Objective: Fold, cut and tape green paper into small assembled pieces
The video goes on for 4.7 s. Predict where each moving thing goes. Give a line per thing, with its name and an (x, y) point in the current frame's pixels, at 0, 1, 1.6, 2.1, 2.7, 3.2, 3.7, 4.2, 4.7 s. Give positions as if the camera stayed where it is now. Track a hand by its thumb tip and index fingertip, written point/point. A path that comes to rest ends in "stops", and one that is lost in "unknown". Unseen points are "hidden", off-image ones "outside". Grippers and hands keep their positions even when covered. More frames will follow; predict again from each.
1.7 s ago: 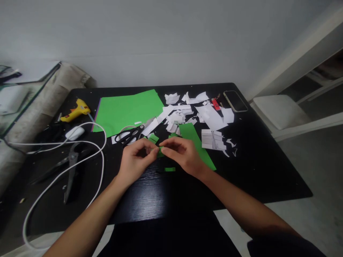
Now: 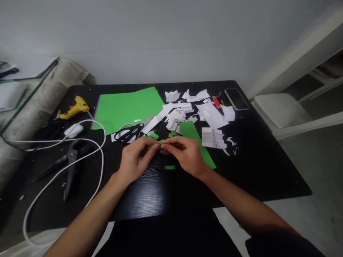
folded green paper strip: (161, 143) (160, 148) (161, 150) (160, 149) (166, 146) (160, 147) (164, 152) (164, 151) (169, 153)
left hand: (157, 146)/(159, 147) (156, 146)/(155, 149) (158, 149)/(157, 153) (155, 147)/(155, 151) (147, 141)/(148, 142) (158, 147)/(158, 142) (155, 143)/(155, 145) (155, 142)/(157, 142) (141, 132)/(145, 130)
right hand: (159, 147)/(161, 144) (161, 146)/(163, 147) (163, 151)/(164, 152) (164, 148)/(165, 147) (168, 141)/(171, 145) (158, 150)/(160, 143) (159, 148)/(162, 143) (159, 148)/(165, 149) (163, 149)/(164, 142)

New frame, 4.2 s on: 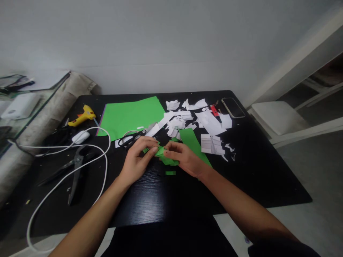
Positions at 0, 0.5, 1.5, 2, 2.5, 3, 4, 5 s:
folded green paper strip: (165, 156) (170, 159) (175, 143) (172, 145) (169, 148) stops
black-handled scissors: (138, 135) (143, 132) (148, 130) (143, 172) (150, 171) (152, 167) stops
left hand: (156, 148)/(158, 148) (144, 139)/(148, 137) (146, 146)/(142, 147) (146, 188)/(133, 195) (149, 185)/(137, 191) (150, 181)/(142, 188) (146, 183)/(139, 190) (146, 183)/(139, 192)
right hand: (161, 153)/(166, 154) (164, 154)/(166, 148) (174, 140)/(179, 137) (172, 143)/(180, 138) (168, 148)/(179, 140) stops

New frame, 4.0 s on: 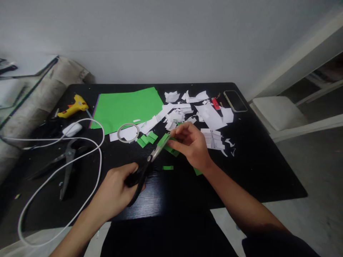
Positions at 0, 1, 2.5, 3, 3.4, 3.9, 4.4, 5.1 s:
folded green paper strip: (166, 143) (165, 143) (163, 154) (159, 150) (157, 141) (158, 139) (158, 137) (159, 136)
black-handled scissors: (148, 161) (148, 162) (132, 128) stops
left hand: (142, 179)/(135, 186) (142, 178)/(134, 187) (162, 149)/(160, 137) (160, 147)/(158, 142) (154, 142)/(157, 140) (156, 147)/(157, 144) (158, 145)/(146, 143) (157, 145)/(158, 143)
right hand: (165, 143)/(178, 134) (165, 143)/(177, 134) (165, 136)/(170, 134) (161, 142)/(164, 138) (160, 145)/(160, 143) (161, 146)/(160, 142) (158, 147)/(165, 143) (160, 145)/(162, 143)

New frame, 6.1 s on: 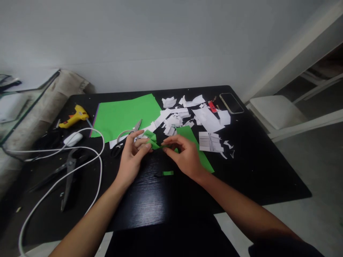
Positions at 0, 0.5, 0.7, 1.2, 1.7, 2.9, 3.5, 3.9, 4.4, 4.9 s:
folded green paper strip: (153, 141) (156, 150) (157, 150) (156, 150) (156, 151) (158, 141) (157, 139) (158, 141) (156, 146) (154, 150)
left hand: (150, 144)/(144, 132) (155, 160)/(156, 142) (158, 158)/(156, 150) (158, 155)/(155, 149) (159, 155)/(156, 149) (155, 147)/(154, 148) (157, 148)/(152, 146) (156, 149)/(149, 138) (155, 151)/(148, 136) (151, 148)/(154, 147)
right hand: (163, 148)/(163, 143) (170, 145)/(167, 141) (170, 144)/(169, 139) (167, 143)/(168, 136) (168, 144)/(164, 141) (162, 146)/(163, 143) (159, 150)/(164, 140) (160, 150)/(168, 135) (167, 148)/(163, 147) (158, 155)/(160, 139)

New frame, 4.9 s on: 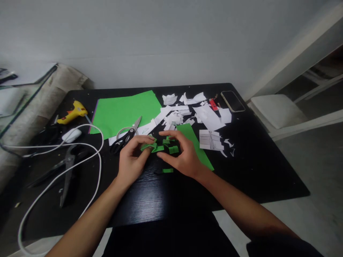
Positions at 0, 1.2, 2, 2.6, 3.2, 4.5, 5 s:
left hand: (151, 145)/(153, 144) (154, 152)/(154, 144) (157, 149)/(154, 140) (157, 146)/(148, 135) (158, 148)/(151, 137) (157, 147)/(157, 143) (154, 146)/(156, 145)
right hand: (158, 153)/(160, 136) (160, 151)/(161, 142) (158, 149)/(162, 145) (158, 147)/(164, 135) (159, 147)/(165, 138) (160, 146)/(161, 145) (159, 144)/(161, 142)

